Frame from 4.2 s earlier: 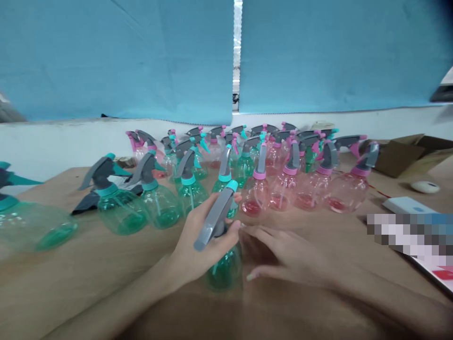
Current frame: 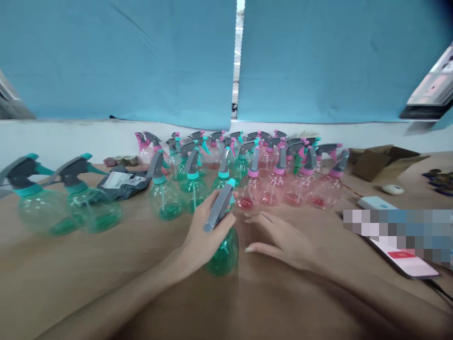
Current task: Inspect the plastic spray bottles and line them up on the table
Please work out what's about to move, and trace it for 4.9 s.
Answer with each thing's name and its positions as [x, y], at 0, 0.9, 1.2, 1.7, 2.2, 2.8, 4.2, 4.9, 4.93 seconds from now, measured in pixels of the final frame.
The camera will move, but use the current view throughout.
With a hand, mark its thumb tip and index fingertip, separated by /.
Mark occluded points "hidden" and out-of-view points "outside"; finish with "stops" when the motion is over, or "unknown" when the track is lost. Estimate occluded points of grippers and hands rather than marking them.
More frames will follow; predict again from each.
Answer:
green spray bottle with grey trigger: [222, 236] [224, 224] stops
left hand: [230, 213]/[234, 200] [231, 207]/[235, 194] [232, 207]/[236, 190] stops
right hand: [247, 249]/[248, 230] [255, 258]/[245, 225] unknown

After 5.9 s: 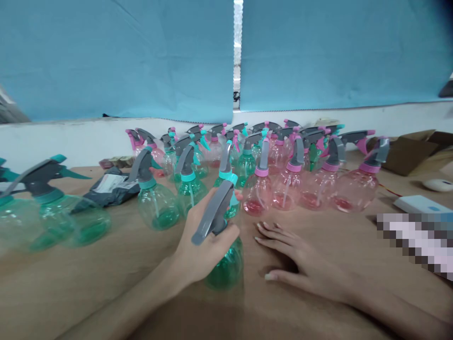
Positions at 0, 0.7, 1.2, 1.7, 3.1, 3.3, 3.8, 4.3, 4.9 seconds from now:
left hand: [230, 221]/[238, 202] [233, 219]/[239, 195] [235, 219]/[241, 193] [232, 219]/[238, 193] stops

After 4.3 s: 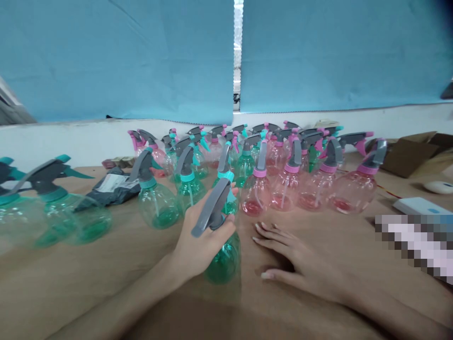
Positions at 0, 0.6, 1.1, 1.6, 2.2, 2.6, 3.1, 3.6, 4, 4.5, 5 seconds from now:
green spray bottle with grey trigger: [218, 239] [216, 240] [216, 242] [166, 278] [96, 248] [109, 225] [117, 212] [118, 199] stops
green spray bottle with grey trigger: [156, 195] [156, 195] [156, 195] [156, 195] [156, 195] [156, 195] [156, 195] [156, 195] [156, 203] [145, 242] [211, 256]

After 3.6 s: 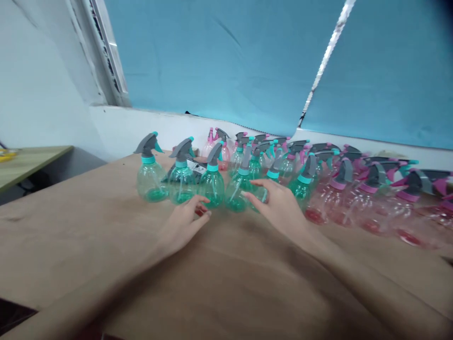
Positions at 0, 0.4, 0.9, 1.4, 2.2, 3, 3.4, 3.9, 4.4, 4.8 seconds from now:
green spray bottle with grey trigger: [239, 183] [240, 184] [250, 209] [312, 231] [320, 224] stops
left hand: [210, 211]/[210, 206] [230, 223]/[231, 219] [263, 203]/[248, 181] [336, 202]/[331, 189] [338, 201]/[337, 188] [333, 201]/[332, 186] [337, 202]/[336, 192] [338, 202]/[337, 196] [337, 202]/[337, 187] [338, 202]/[338, 187]
right hand: [245, 193]/[248, 183] [233, 185]/[251, 172] [248, 215]/[257, 203] [315, 252]/[315, 222] [347, 267]/[323, 228] [349, 265]/[328, 228] unknown

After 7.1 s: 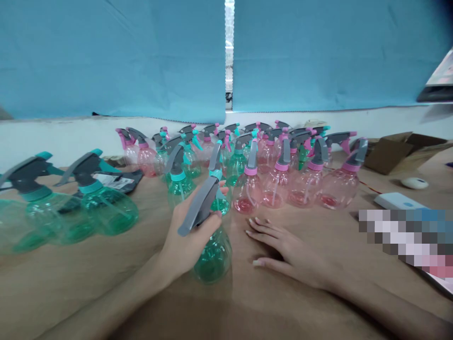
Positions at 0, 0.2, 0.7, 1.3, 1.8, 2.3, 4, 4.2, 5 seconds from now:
left hand: [219, 213]/[225, 188] [219, 213]/[225, 189] [219, 213]/[226, 195] [213, 217]/[219, 211] [219, 208]/[227, 188] unknown

